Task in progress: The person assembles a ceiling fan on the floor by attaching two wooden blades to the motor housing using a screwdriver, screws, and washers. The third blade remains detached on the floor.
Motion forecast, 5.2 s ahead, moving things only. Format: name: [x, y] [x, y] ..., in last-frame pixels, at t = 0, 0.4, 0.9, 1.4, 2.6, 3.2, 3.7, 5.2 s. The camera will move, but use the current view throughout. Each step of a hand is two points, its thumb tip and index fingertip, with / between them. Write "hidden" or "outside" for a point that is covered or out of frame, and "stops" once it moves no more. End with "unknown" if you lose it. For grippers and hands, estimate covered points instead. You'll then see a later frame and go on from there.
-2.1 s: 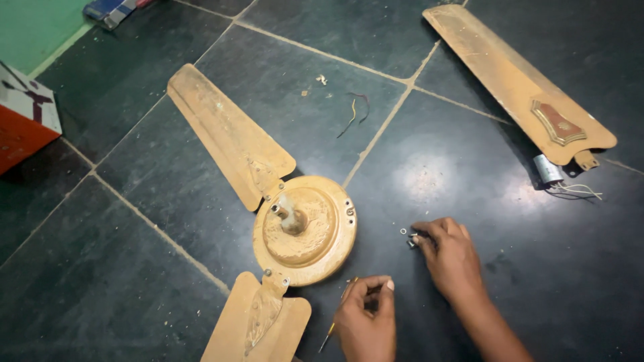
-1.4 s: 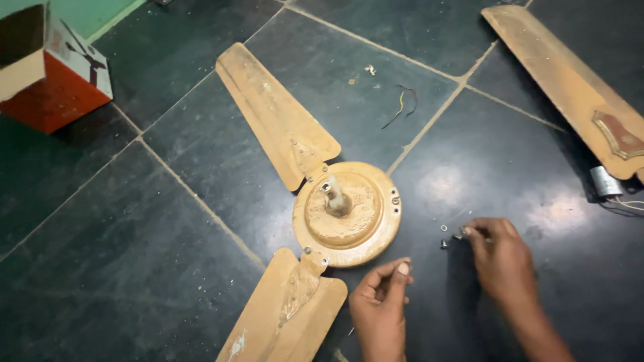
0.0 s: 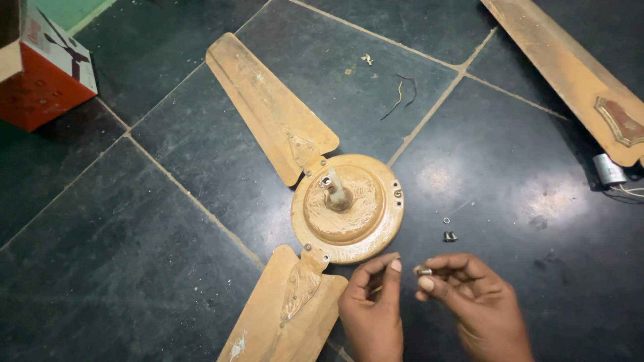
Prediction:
small metal screw: [424, 271] [422, 264] [431, 262] [422, 267] [414, 274] [409, 260] [402, 266] [397, 269]
small metal washer: [399, 257] [413, 260] [423, 261] [417, 266] [408, 270] [405, 258] [398, 265] [393, 269]
left hand: [396, 265]/[394, 258] [410, 267]/[409, 259] [414, 272]/[416, 257] [411, 270]/[413, 265] [401, 272]/[403, 268] [403, 275]/[392, 259] [398, 273]/[392, 258] [392, 279]/[394, 263]
right hand: [433, 281]/[432, 264] [430, 275]/[434, 260] [436, 271]/[442, 260] [428, 278]/[432, 262] [423, 285]/[424, 267] [421, 272]/[420, 255] [414, 276]/[412, 260] [411, 270]/[393, 260]

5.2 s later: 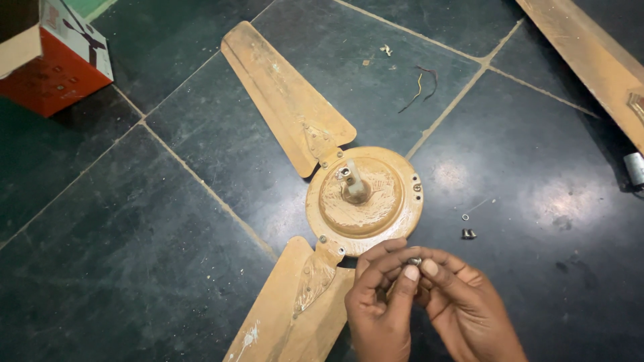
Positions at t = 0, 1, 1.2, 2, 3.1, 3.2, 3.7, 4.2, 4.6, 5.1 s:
small metal screw: [416, 262] [444, 260] [421, 265] [394, 250] [369, 123] [367, 117] [366, 132] [338, 168] hidden hidden
left hand: [412, 272]/[414, 256] [329, 267]/[326, 259] [310, 278]/[303, 267] [369, 263]/[379, 267] [340, 294]/[347, 284] [339, 294]/[346, 284] [339, 287]/[342, 277] [339, 285]/[337, 278] [337, 287]/[337, 280] [337, 288]/[337, 284]
right hand: [431, 264]/[411, 253] [460, 264]/[447, 253] [436, 268]/[430, 255] [401, 254]/[401, 237] [373, 121]/[373, 115] [369, 115]/[370, 111] [372, 129]/[370, 126] [346, 172]/[343, 161] [330, 246]/[323, 238] [329, 251]/[324, 245]

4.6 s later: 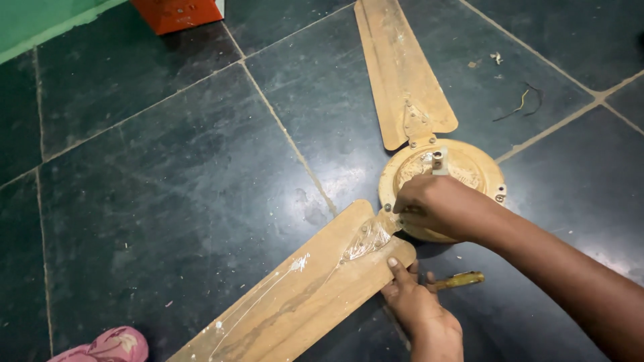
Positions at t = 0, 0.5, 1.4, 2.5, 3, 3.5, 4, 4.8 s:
yellow-handled screwdriver: [453, 282] [453, 282] [453, 282] [453, 282] [453, 282] [453, 282] [448, 285] [476, 187]
left hand: [391, 263]/[389, 258] [391, 264]/[388, 261] [390, 264]/[388, 261] [374, 247]/[387, 253] [378, 239]/[370, 231] [376, 245]/[372, 233] [377, 245]/[373, 232] [378, 244]/[375, 228]
right hand: [406, 220]/[400, 211] [402, 225]/[399, 217] [407, 225]/[402, 219] [406, 227]/[406, 222] [401, 230]/[399, 221] [399, 230]/[396, 214] [461, 292]/[456, 267] [466, 198]/[469, 178]

